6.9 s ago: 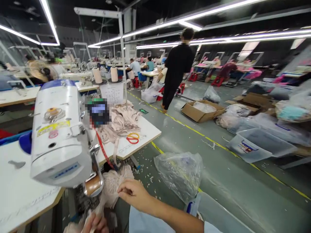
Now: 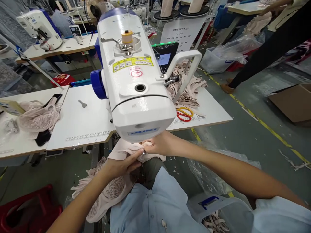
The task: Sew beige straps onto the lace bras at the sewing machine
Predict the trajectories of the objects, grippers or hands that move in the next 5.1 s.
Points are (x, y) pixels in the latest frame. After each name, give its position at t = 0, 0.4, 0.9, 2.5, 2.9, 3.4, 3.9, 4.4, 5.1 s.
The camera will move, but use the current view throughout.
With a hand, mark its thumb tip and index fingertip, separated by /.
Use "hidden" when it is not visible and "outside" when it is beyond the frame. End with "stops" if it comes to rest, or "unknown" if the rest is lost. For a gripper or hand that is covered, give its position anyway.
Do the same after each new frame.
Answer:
beige lace bra: (128, 154) (129, 153) (128, 153) (130, 155) (130, 155) (129, 155) (134, 152) (152, 159) (153, 159)
left hand: (136, 163)/(141, 151) (138, 164)/(141, 148) (138, 161)/(143, 146) (145, 157)/(140, 145) (144, 157)/(139, 145) (143, 158)/(138, 144) (143, 159)/(133, 143) (164, 189)/(155, 164) (147, 163)/(149, 173)
right hand: (147, 147)/(154, 148) (147, 145)/(144, 143) (149, 145)/(144, 145) unknown

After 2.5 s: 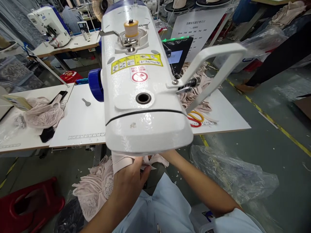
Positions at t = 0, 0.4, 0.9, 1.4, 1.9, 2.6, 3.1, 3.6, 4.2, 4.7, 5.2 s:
beige lace bra: (130, 162) (131, 162) (130, 162) (135, 159) (154, 168) (156, 167) (156, 162) (159, 161) (155, 162) (153, 169) (152, 170)
red and yellow scissors: (194, 118) (194, 118) (194, 118) (194, 118) (194, 118) (194, 118) (194, 118) (194, 118) (194, 121) (174, 195) (170, 194)
left hand: (146, 165)/(142, 151) (146, 165)/(142, 151) (145, 166)/(141, 150) (145, 167)/(134, 148) (166, 203)/(157, 175) (148, 172)/(150, 182) (148, 174)/(147, 176) (144, 171)/(143, 171) (142, 169)/(142, 172) (143, 170)/(145, 178) (143, 175)/(144, 184)

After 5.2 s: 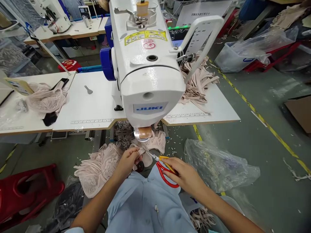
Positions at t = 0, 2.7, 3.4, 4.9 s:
beige lace bra: (150, 148) (155, 150) (134, 140) (136, 140)
red and yellow scissors: (164, 167) (194, 103) stops
right hand: (166, 169)/(160, 161) (161, 142)/(156, 143) (148, 116)/(146, 117) unknown

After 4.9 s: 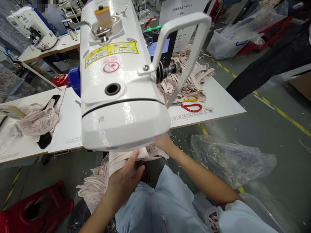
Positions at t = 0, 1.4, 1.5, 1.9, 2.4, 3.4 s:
beige lace bra: (134, 157) (139, 153) (145, 159) (165, 167) (166, 176) (184, 193)
left hand: (139, 166)/(136, 149) (146, 168)/(133, 150) (158, 180)/(147, 161) (172, 208)/(166, 175) (165, 188)/(169, 170) (138, 175)/(142, 167)

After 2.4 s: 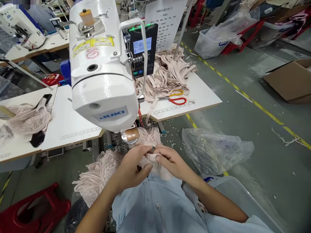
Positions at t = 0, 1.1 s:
beige lace bra: (152, 155) (169, 172)
left hand: (150, 164)/(153, 149) (132, 165)/(135, 157)
right hand: (155, 156)/(155, 162) (208, 161)/(194, 165)

